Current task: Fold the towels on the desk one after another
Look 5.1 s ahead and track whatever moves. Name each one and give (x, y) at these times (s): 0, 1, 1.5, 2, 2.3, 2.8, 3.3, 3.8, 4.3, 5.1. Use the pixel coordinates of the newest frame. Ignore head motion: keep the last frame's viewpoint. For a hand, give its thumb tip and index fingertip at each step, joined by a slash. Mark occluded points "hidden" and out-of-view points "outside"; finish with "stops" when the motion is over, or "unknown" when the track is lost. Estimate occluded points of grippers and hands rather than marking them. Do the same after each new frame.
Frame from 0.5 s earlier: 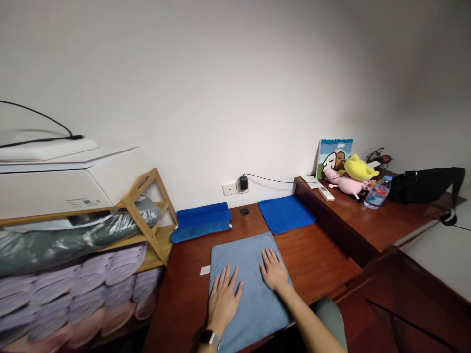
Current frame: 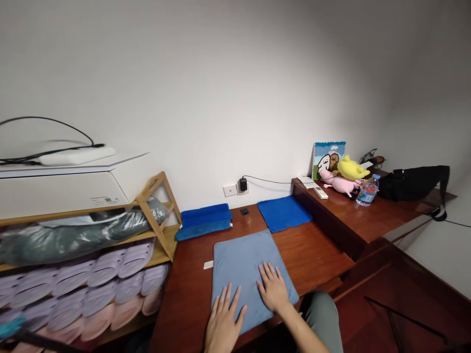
left hand: (243, 308)/(240, 287) (234, 285)/(231, 270) (231, 268)/(226, 257) (234, 253)/(227, 244) (228, 249)/(225, 242) (227, 256)/(226, 245) (228, 287)/(222, 273) (228, 275)/(221, 264) (231, 257)/(224, 247) (229, 250)/(225, 240)
right hand: (258, 282)/(259, 266) (262, 271)/(264, 257) (258, 255)/(260, 245) (260, 240)/(263, 231) (258, 239)/(261, 230) (259, 243)/(258, 234) (265, 268)/(267, 256) (261, 262)/(263, 251) (258, 245)/(260, 236) (255, 239)/(257, 230)

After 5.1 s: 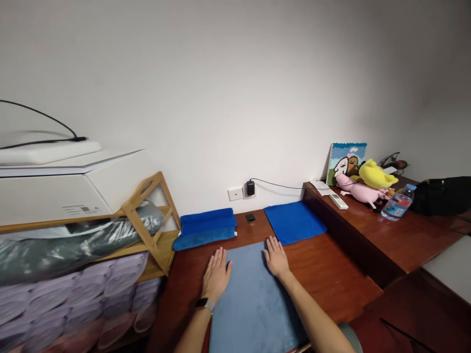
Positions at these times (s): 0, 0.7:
left hand: (233, 264)/(229, 251) (248, 305)/(248, 284)
right hand: (263, 252)/(265, 241) (258, 293)/(256, 275)

